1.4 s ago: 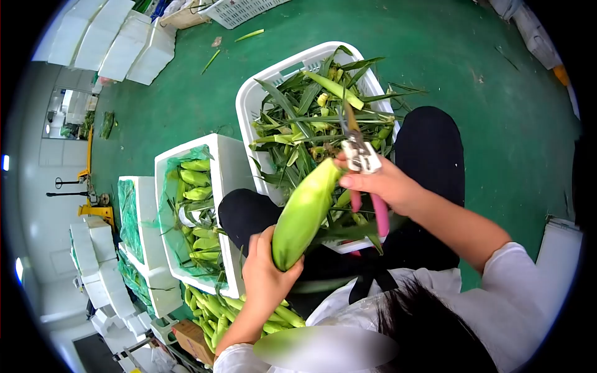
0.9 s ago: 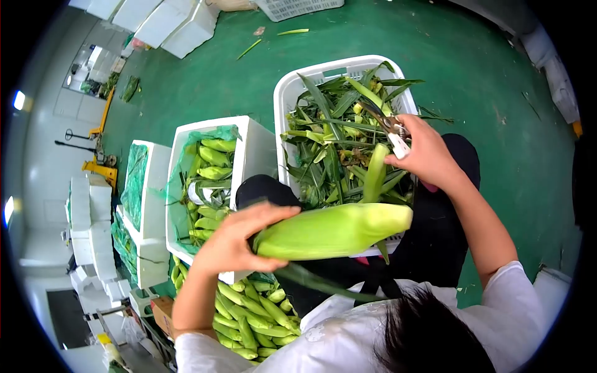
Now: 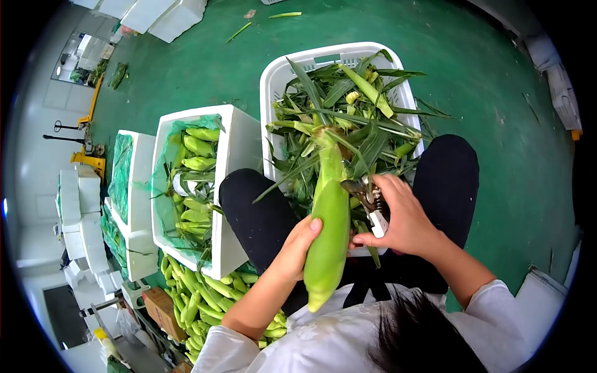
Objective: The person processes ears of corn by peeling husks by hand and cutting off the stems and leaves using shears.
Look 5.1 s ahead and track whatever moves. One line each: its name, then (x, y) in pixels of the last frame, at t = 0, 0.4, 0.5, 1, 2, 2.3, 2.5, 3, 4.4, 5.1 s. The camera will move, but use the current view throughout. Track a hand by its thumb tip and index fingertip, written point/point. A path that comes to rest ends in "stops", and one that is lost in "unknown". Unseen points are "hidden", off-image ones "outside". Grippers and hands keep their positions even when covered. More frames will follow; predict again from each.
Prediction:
pruning shears with pink handles: (372, 207) (390, 203) (383, 212) (400, 210) (347, 255) (359, 244) (353, 240) (397, 227) (392, 159) (382, 134)
green ear of corn: (328, 228) (320, 218) (315, 217) (316, 241) (197, 324) outside hidden hidden hidden hidden
green ear of corn: (203, 133) (203, 133) (203, 133) (203, 133) (203, 133) (203, 133) (203, 133) (205, 134) (332, 194) (332, 201)
left hand: (316, 220)/(343, 218) (325, 235)/(321, 211) (328, 240)/(309, 206) (298, 275)/(321, 241) (181, 328)/(189, 311) outside (164, 296)/(163, 292) (204, 139)/(192, 152) (331, 236)/(332, 199) (328, 231)/(316, 194)
right hand: (359, 237)/(372, 178) (373, 236)/(371, 201) (373, 242)/(369, 195) (396, 247)/(384, 231) (353, 283)/(340, 253) (355, 252)/(347, 245) (350, 260)/(348, 242) (381, 243)/(375, 235) (396, 187)/(382, 132) (369, 164)/(355, 135)

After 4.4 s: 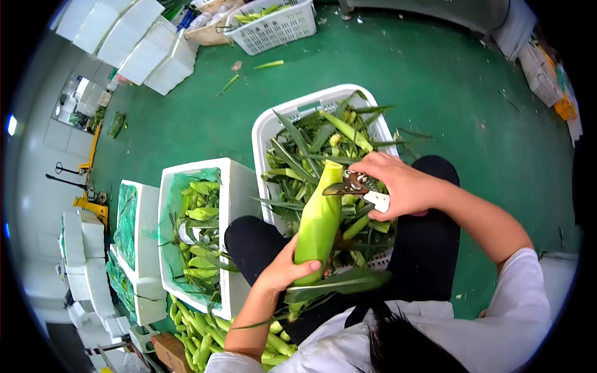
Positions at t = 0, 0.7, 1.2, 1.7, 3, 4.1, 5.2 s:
pruning shears with pink handles: (366, 191) (355, 172) (367, 138) (350, 227) (382, 201) (366, 235) (326, 266)
green ear of corn: (317, 227) (317, 233) (244, 236) (276, 231) (303, 231) (324, 252) (330, 268)
left hand: (322, 262)/(322, 233) (319, 258)/(308, 230) (275, 240)/(237, 202) (270, 249)/(267, 224) (271, 232)/(300, 216) (303, 255)/(318, 261) (300, 271)/(333, 255)
right hand: (373, 214)/(354, 170) (347, 198)/(333, 176) (361, 153)/(360, 119) (338, 250)/(328, 225) (353, 231)/(353, 208) (347, 256)/(345, 234) (323, 293)/(312, 258)

